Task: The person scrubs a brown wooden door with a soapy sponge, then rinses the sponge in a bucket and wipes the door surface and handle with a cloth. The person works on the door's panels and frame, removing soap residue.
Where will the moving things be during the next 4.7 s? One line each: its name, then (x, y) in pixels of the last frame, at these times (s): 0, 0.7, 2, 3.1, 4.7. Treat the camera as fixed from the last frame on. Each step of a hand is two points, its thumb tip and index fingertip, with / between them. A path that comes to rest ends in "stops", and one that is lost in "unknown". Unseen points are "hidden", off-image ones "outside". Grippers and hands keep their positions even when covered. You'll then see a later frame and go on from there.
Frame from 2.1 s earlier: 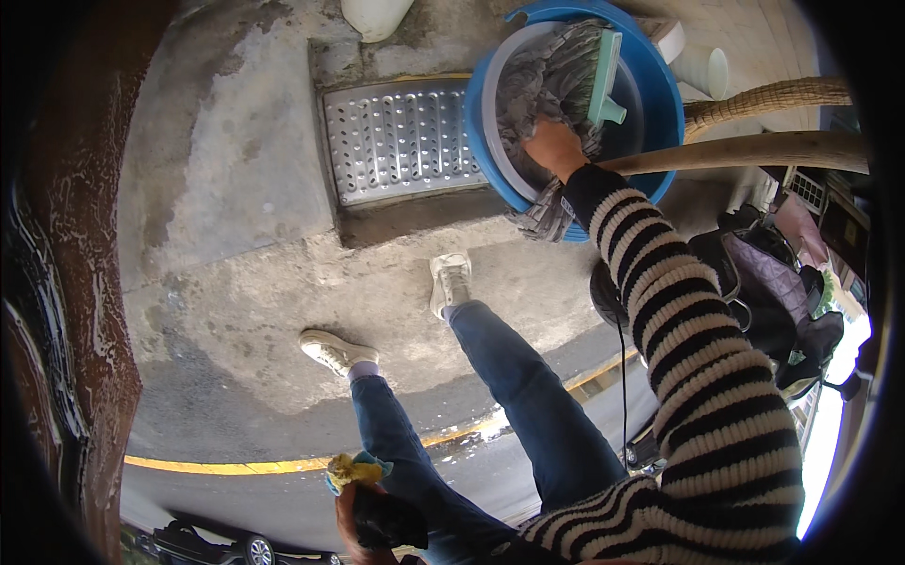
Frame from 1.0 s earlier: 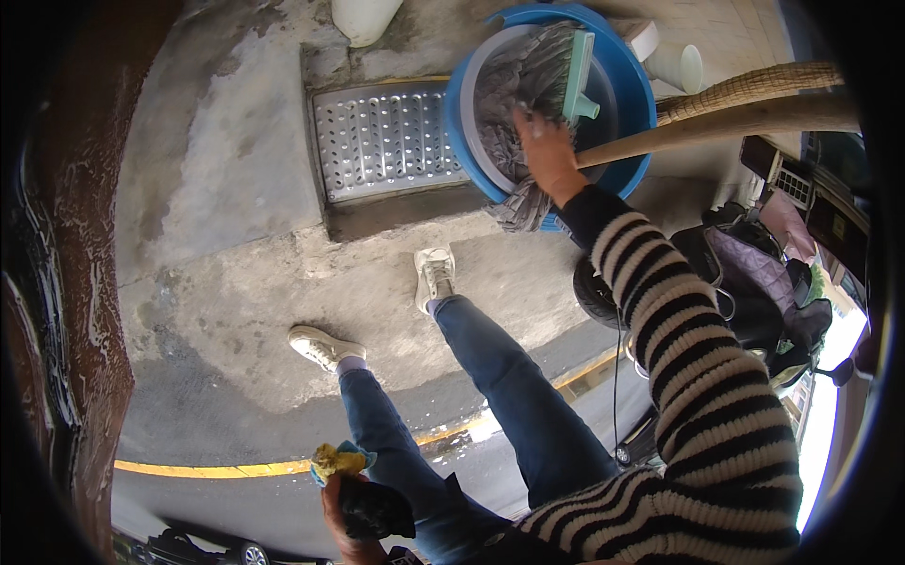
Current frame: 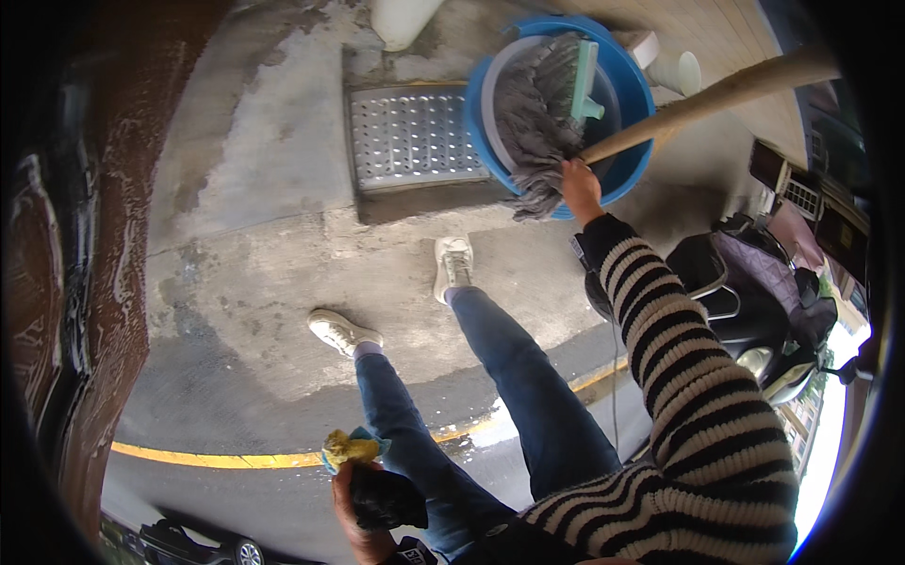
yellow and blue sponge: (352, 449) (197, 495) hidden hidden hidden
black cloth: (386, 499) (297, 526) hidden hidden outside
left hand: (343, 480)/(341, 456) (216, 528)/(191, 481) unknown
right hand: (564, 170)/(567, 174) (327, 503)/(280, 386) unknown

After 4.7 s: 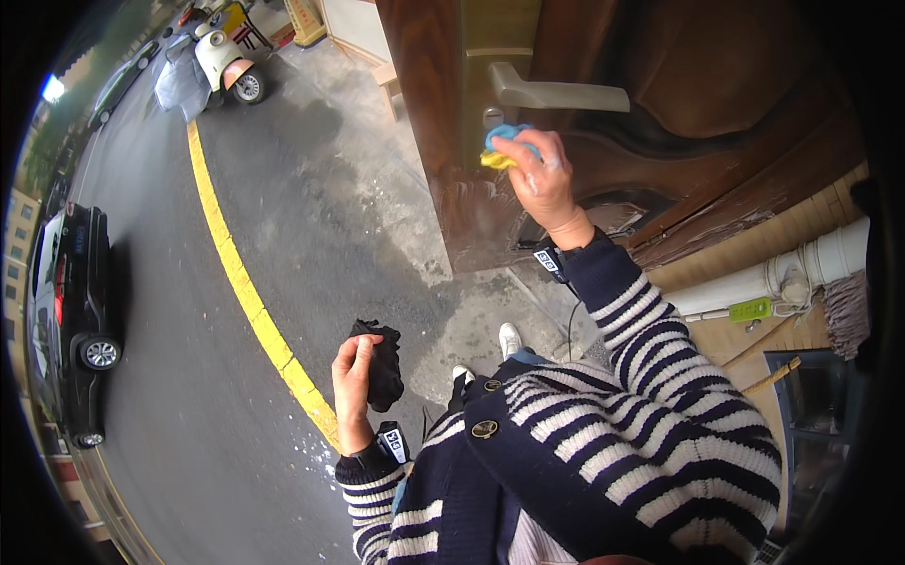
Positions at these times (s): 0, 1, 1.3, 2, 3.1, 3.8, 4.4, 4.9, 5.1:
yellow and blue sponge: (505, 147) (493, 165) (507, 151) (505, 151) (537, 162) (510, 83) (505, 32) (517, 0) (505, 29)
black cloth: (379, 363) (422, 192) (425, 191) (428, 196) (422, 201) (424, 203) (422, 208) (422, 205) (428, 198)
left hand: (367, 340)/(379, 341) (429, 167)/(418, 123) (433, 172)/(426, 123) (433, 178)/(427, 126) (433, 181)/(433, 135) (433, 177)/(425, 128) stops
right hand: (518, 164)/(501, 144) (500, 168)/(488, 154) (522, 172)/(510, 146) (515, 171)/(508, 144) (544, 176)/(539, 145) (543, 108)/(522, 81) (528, 26)/(496, 18) (551, 23)/(519, 4) (537, 30)/(502, 19)

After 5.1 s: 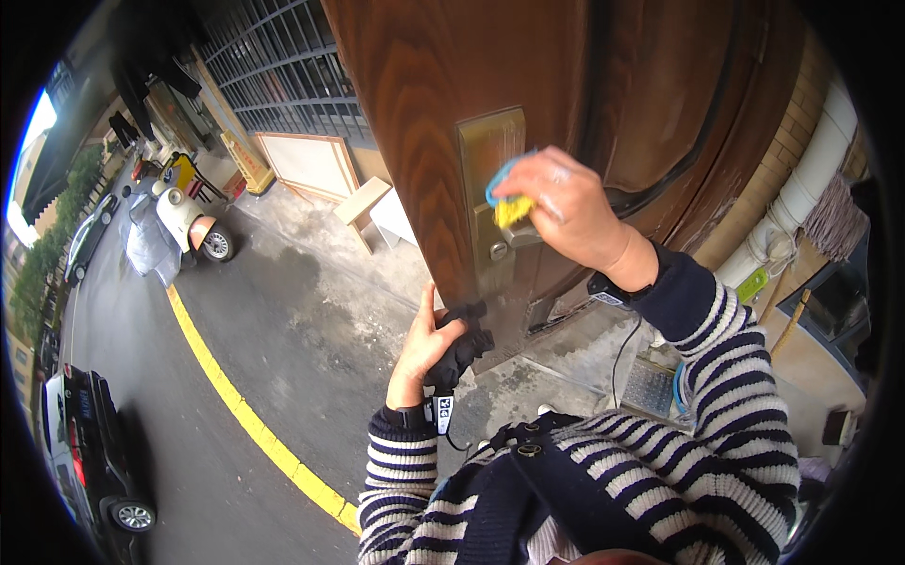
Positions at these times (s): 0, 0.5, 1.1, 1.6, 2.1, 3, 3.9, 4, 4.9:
yellow and blue sponge: (509, 195) (507, 206) (477, 223) (493, 168) (490, 182) (501, 200) (495, 173) (481, 124) (452, 296)
black cloth: (461, 346) (461, 348) (456, 350) (461, 350) (461, 354) (462, 354) (464, 351) (465, 352) (422, 352)
left hand: (462, 326)/(437, 277) (462, 328)/(432, 283) (456, 326)/(427, 282) (458, 326)/(430, 284) (459, 326)/(433, 280) (460, 323)/(430, 281) (465, 322)/(434, 278) (465, 323)/(435, 277) (439, 331)/(436, 276)
right hand: (534, 185)/(507, 188) (529, 197)/(504, 196) (510, 214)/(493, 209) (512, 165)/(490, 160) (516, 173)/(492, 172) (521, 179)/(501, 182) (523, 164)/(492, 167) (526, 146)/(494, 140) (453, 306)/(455, 303)

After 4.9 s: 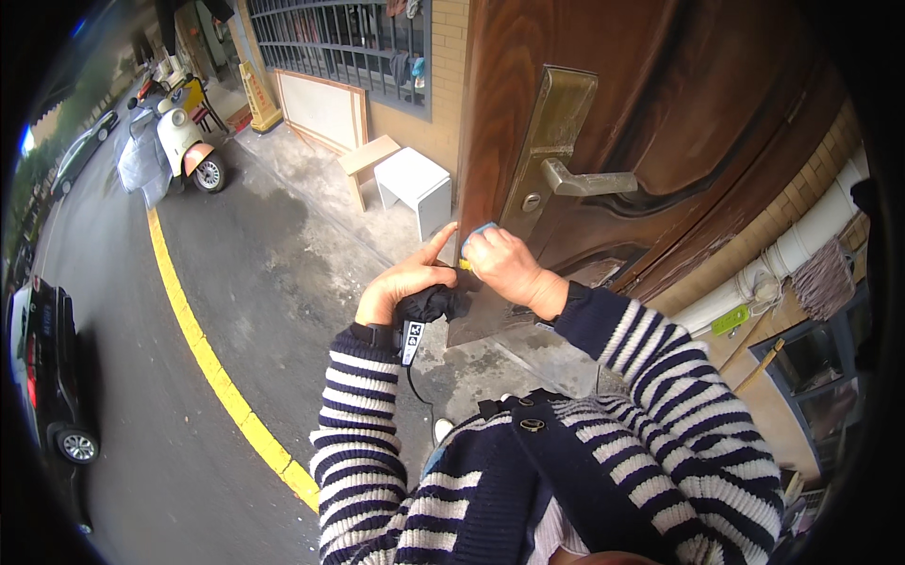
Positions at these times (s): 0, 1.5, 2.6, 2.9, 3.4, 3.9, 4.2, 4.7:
yellow and blue sponge: (474, 247) (578, 34) (538, 13) outside outside outside outside outside
black cloth: (427, 301) (434, 291) (434, 293) (431, 293) (437, 296) (442, 294) stops
right hand: (473, 258)/(476, 255) (597, 28)/(581, 17) (567, 36)/(555, 26) outside outside outside outside outside

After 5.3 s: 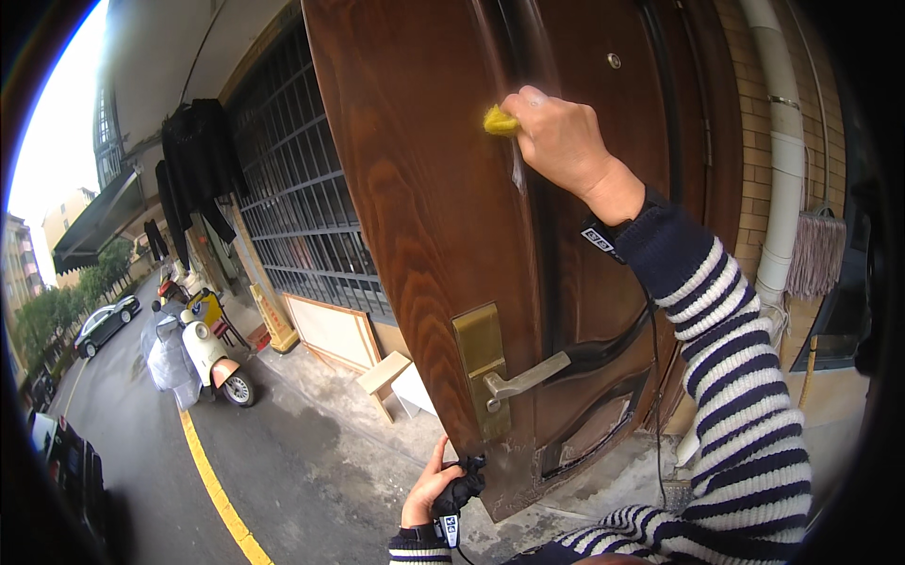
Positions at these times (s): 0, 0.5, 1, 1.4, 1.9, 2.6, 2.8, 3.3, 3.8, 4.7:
yellow and blue sponge: (501, 121) (499, 137) (374, 130) (492, 95) (497, 127) (500, 107) (525, 226) (528, 273) (596, 193) (601, 239)
left hand: (463, 472)/(448, 437) (464, 469)/(447, 435) (462, 472)/(448, 437) (464, 478)/(448, 444) (465, 476)/(447, 445) (468, 475)/(450, 442) (467, 475)/(448, 443) (454, 478)/(437, 445) (455, 478)/(434, 452) (455, 479)/(425, 455)
right hand: (531, 141)/(517, 129) (525, 150)/(513, 139) (410, 142)/(394, 136) (519, 125)/(509, 113) (524, 142)/(516, 132) (533, 138)/(527, 132) (537, 209)/(525, 205) (539, 280)/(528, 275) (607, 216)/(607, 199) (608, 241)/(604, 231)

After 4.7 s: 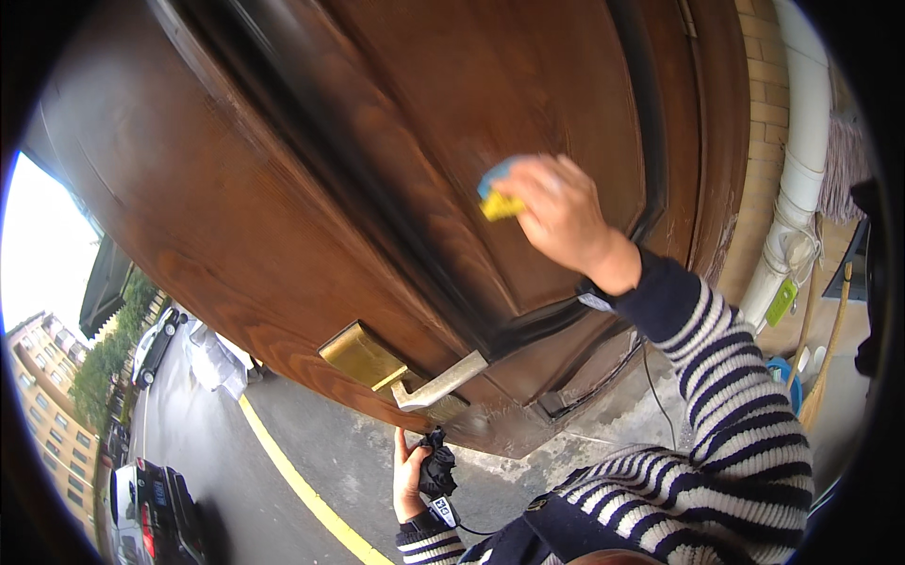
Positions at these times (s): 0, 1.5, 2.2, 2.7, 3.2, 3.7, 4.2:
yellow and blue sponge: (499, 191) (477, 196) (440, 142) (470, 179) (507, 206) (492, 159) (490, 139)
right hand: (516, 188)/(498, 180) (492, 188)/(478, 181) (479, 167)/(459, 159) (489, 180)/(473, 175) (513, 191)/(493, 184) (518, 177)/(497, 167) (524, 172)/(502, 157)

